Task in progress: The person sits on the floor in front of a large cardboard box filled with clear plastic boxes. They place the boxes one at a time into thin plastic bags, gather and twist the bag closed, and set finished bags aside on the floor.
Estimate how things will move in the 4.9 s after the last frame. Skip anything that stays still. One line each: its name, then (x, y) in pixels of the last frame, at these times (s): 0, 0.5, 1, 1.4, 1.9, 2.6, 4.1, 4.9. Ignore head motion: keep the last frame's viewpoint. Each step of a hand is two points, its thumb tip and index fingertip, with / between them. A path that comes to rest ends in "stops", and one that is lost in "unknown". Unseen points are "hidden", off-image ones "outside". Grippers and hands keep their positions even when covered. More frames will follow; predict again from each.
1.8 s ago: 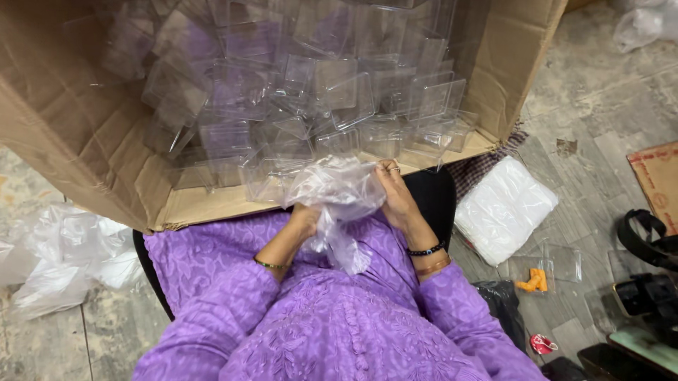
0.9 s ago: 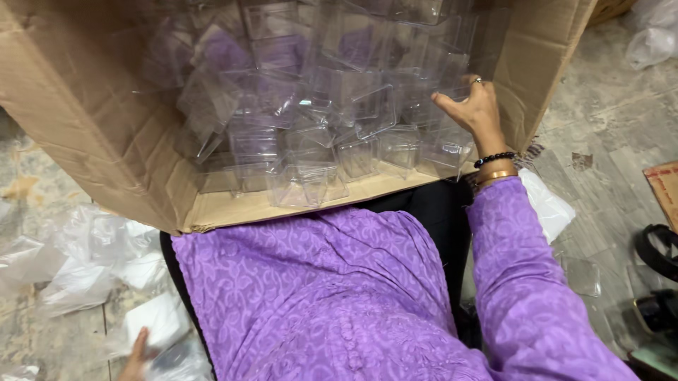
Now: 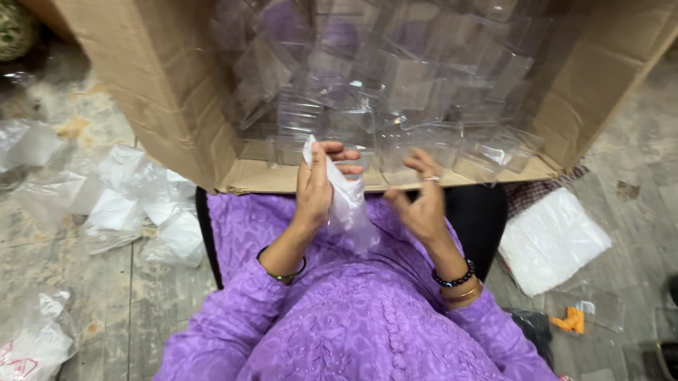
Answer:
bunch of thin plastic bags: (345, 201) (341, 218) (350, 218) (354, 221) (354, 224) (336, 251) (331, 249) (210, 313)
thin plastic bag with clear box: hidden hidden hidden hidden hidden (376, 218) (385, 225) (176, 272)
left hand: (313, 146)/(339, 145) (307, 140)/(331, 132) (356, 172)/(357, 169) (367, 180)/(365, 172) (366, 184)/(356, 182) (370, 201)/(365, 216) (370, 192)/(377, 207) (180, 261)/(195, 284)
right hand: (385, 194)/(406, 163) (349, 217)/(347, 196) (381, 184)/(385, 177) (389, 178)/(388, 173) (387, 179)/(382, 184) (408, 194)/(400, 199) (417, 174)/(411, 180) (352, 60)/outside

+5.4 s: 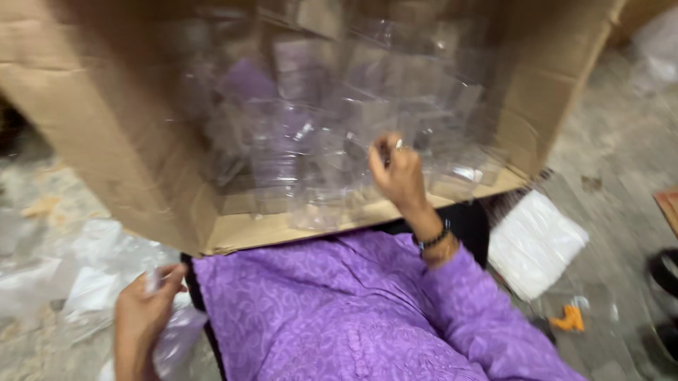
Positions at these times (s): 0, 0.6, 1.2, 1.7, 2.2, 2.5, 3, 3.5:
bunch of thin plastic bags: (175, 333) (270, 286) (283, 275) (305, 267) (290, 266) (283, 247) (290, 262) (355, 148)
black head strap with phone mount: outside outside outside outside outside (676, 343) outside (483, 184)
left hand: (179, 274)/(178, 274) (334, 257)/(329, 251) (317, 247)/(311, 246) (342, 238)/(336, 233) (322, 241)/(316, 239) (305, 242)/(299, 239) (323, 236)/(315, 235) (429, 226)/(472, 179)
right hand: (377, 152)/(382, 147) (413, 246)/(422, 236) (584, 295)/(598, 294) outside (659, 358)/outside outside outside (480, 235)/(490, 220)

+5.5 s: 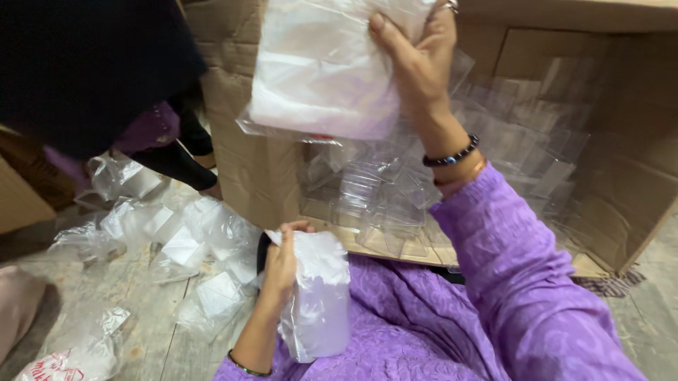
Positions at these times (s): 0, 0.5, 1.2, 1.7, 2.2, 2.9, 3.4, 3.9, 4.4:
bunch of thin plastic bags: (316, 291) (302, 305) (331, 291) (363, 285) (366, 283) (390, 119) (355, 239) (250, 335) (229, 332)
thin plastic bag with clear box: hidden hidden hidden hidden (391, 255) (430, 65) (389, 194) (264, 293) (230, 270)
left hand: (281, 225)/(303, 224) (313, 242)/(319, 247) (342, 230)/(343, 232) (386, 240)/(385, 237) (383, 236)/(385, 243) (427, 45)/(423, 27) (370, 194)/(390, 169) (237, 298)/(257, 286) (232, 262)/(213, 282)

